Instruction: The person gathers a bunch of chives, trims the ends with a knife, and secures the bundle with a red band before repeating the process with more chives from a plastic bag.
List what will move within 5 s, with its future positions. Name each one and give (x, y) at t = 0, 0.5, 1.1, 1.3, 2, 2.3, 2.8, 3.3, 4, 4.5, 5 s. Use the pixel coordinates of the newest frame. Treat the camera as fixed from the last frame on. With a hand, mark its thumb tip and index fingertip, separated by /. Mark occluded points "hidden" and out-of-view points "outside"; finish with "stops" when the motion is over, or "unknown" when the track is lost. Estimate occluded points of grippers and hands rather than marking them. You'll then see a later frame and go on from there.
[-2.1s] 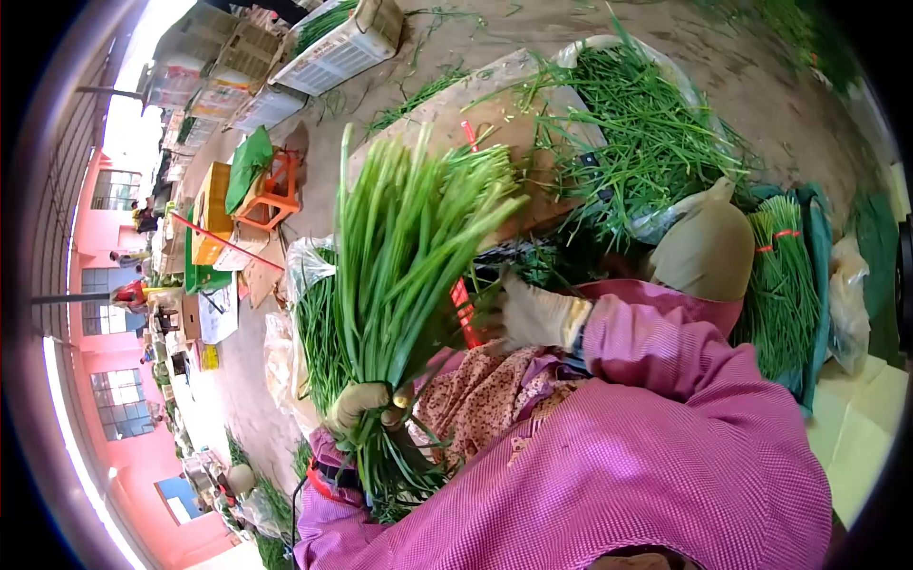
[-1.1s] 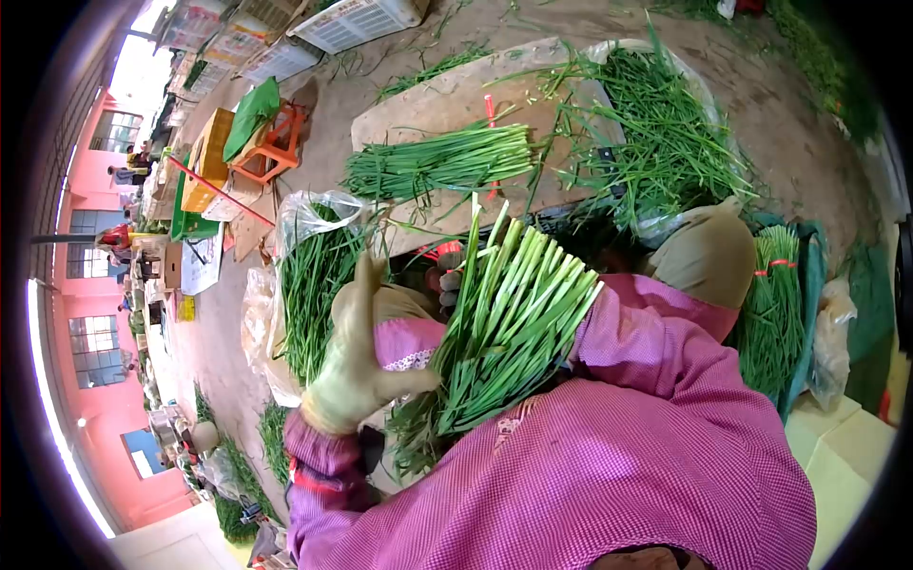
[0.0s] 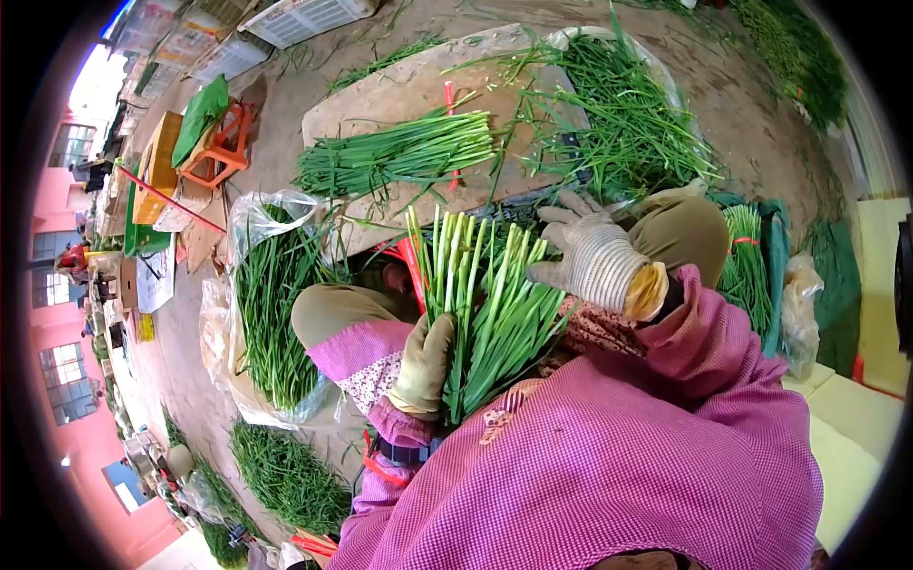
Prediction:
left hand: (446, 312)/(460, 303) (447, 314)/(466, 307) (439, 314)/(468, 308) (436, 312)/(467, 306) (438, 313)/(465, 304) (440, 307)/(471, 295) (468, 325)/(460, 303) (486, 332)/(463, 296) (479, 326)/(469, 302) (471, 322)/(460, 298) (491, 340)/(481, 304)
right hand: (533, 268)/(552, 234) (503, 225)/(504, 221) (465, 258)/(482, 232) (485, 253)/(489, 248) (578, 148)/(568, 136) (465, 251)/(483, 227) (585, 90)/(595, 90) (483, 269)/(513, 273) (512, 216)/(509, 192) (576, 129)/(575, 122) (498, 250)/(468, 199)

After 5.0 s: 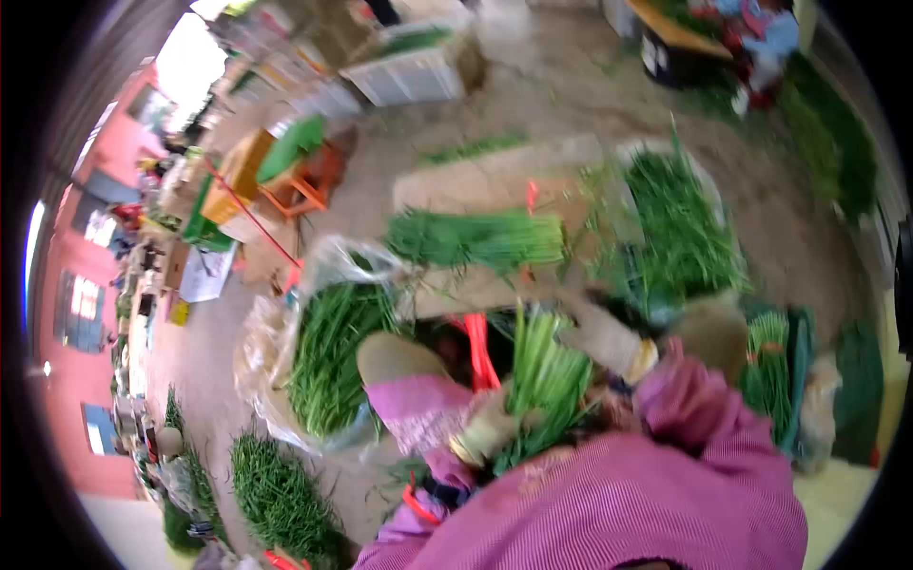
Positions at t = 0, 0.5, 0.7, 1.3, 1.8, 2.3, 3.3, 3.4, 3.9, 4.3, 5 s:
left hand: (541, 407)/(537, 379) (515, 396)/(523, 381) (510, 394)/(520, 386) (509, 394)/(522, 392) (503, 393)/(520, 391) (504, 395)/(522, 395) (533, 414)/(538, 383) (528, 407)/(534, 383) (519, 404)/(527, 387) (551, 432)/(542, 373) (525, 407)/(533, 391)
right hand: (562, 335)/(544, 292) (578, 324)/(581, 302) (571, 358)/(570, 345) (626, 279)/(629, 281) (597, 331)/(599, 327) (573, 304)/(570, 300) (586, 318)/(585, 303) (583, 334)/(588, 304) (666, 238)/(670, 226) (563, 338)/(566, 332) (566, 364)/(572, 347)

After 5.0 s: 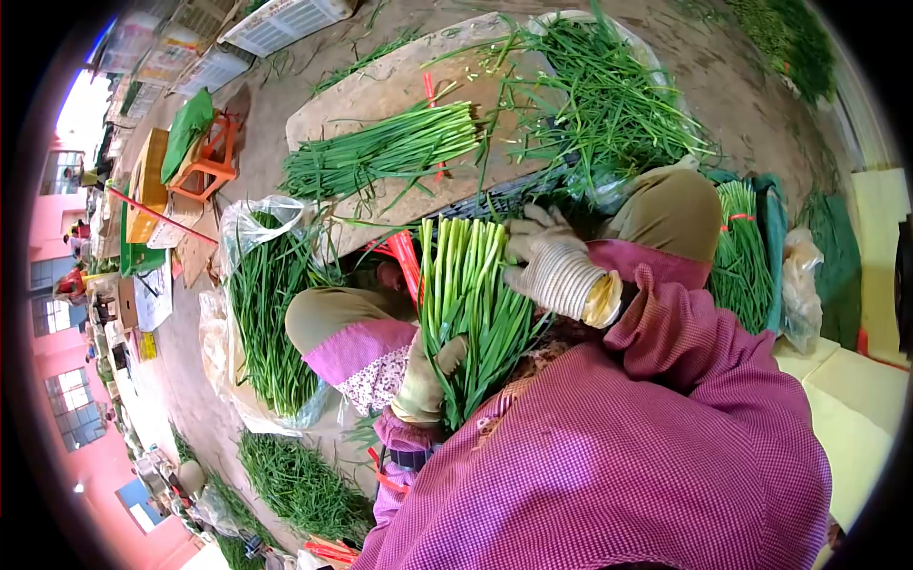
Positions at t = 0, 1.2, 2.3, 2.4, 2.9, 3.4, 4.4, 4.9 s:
bunch of green chives: (474, 306) (468, 310) (458, 312) (452, 314) (452, 319) (469, 263) (516, 161) (515, 175)
left hand: (465, 334)/(472, 311) (457, 340)/(466, 320) (467, 347)/(462, 308) (466, 349)/(467, 310) (451, 355)/(425, 291) (343, 339)/(346, 301) outside (523, 197)/(331, 31)
right hand: (504, 269)/(508, 246) (502, 260)/(506, 247) (455, 225)/(429, 213) (443, 225)/(408, 226) (433, 236)/(421, 241) (518, 135)/(507, 145) (538, 13)/(527, 19) outside

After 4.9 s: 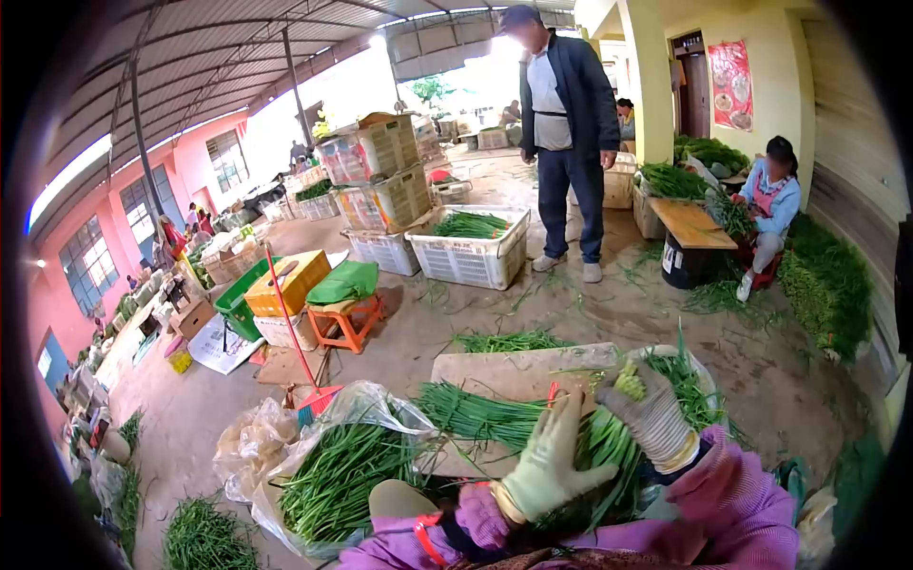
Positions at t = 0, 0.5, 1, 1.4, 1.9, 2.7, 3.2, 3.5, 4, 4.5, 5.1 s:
bunch of green chives: (613, 456) (575, 479) (533, 469) (519, 496) (527, 487) (507, 505) (503, 525) (510, 515) (491, 470) (508, 474) (546, 501)
left hand: (610, 466)/(571, 381) (594, 492)/(542, 444) (562, 464)/(545, 437) (499, 462)/(509, 447) (482, 435)/(495, 427) (457, 461)/(485, 458) (456, 470)/(486, 444) (472, 466)/(513, 441) (474, 448)/(501, 432) (486, 442)/(520, 426) (521, 452)/(553, 436)
right hand: (605, 390)/(609, 384) (562, 472)/(556, 462) (508, 434)/(521, 394) (514, 481)/(519, 437) (546, 270)/(542, 254) (538, 482)/(526, 476) (549, 532)/(539, 509) (544, 384)/(540, 374) (460, 228)/(463, 213) (491, 326)/(489, 338) (521, 398)/(520, 388)

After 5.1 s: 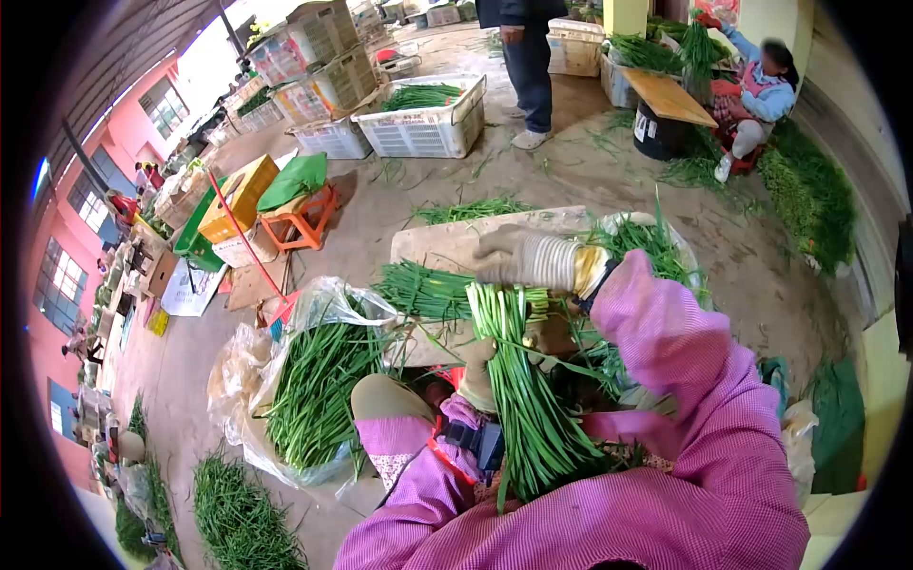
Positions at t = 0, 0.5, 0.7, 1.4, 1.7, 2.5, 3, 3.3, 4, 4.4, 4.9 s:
bunch of green chives: (525, 396) (517, 385) (519, 380) (526, 365) (541, 376) (506, 375) (523, 358) (522, 357) (273, 299) (293, 276) (424, 194)
left hand: (489, 338)/(525, 315) (489, 331)/(518, 331) (501, 331)/(526, 332) (510, 323)/(540, 322) (503, 314)/(535, 306) (510, 369)/(520, 352) (530, 355)/(548, 352) (525, 345)/(546, 337) (246, 223)/(265, 218) (284, 215)/(298, 210) (423, 216)/(428, 194)
right hand: (482, 271)/(481, 258) (524, 278)/(537, 277) (513, 315)/(526, 326) (582, 205)/(589, 190) (541, 351)/(549, 293) (509, 385)/(523, 343) (528, 281)/(541, 294) (616, 185)/(613, 199) (556, 307)/(557, 284) (659, 285)/(656, 274) (538, 300)/(541, 295)

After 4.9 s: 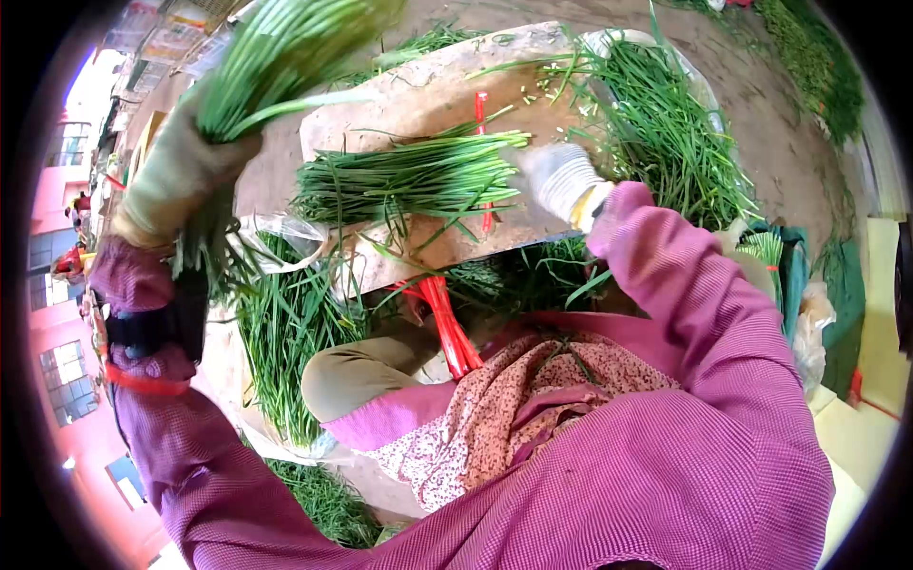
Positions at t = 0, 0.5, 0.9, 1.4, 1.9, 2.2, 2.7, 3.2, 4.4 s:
bunch of green chives: (245, 88) (207, 41) (422, 179) (426, 186) (410, 186) stops
left hand: (261, 125)/(261, 81) (201, 73)/(200, 1) (421, 152)/(445, 123) (440, 201)/(445, 127) (455, 196)/(451, 124) (457, 196)/(451, 124) (462, 205)/(450, 129) (458, 181)/(450, 128) (443, 211)/(409, 137)
right hand: (516, 170)/(519, 160) (641, 111)/(643, 108) (693, 187)/(694, 187) (569, 107)/(566, 105) (533, 102)/(529, 122) (512, 71)/(516, 80) (476, 182)/(474, 123) (479, 101)/(493, 74) unknown

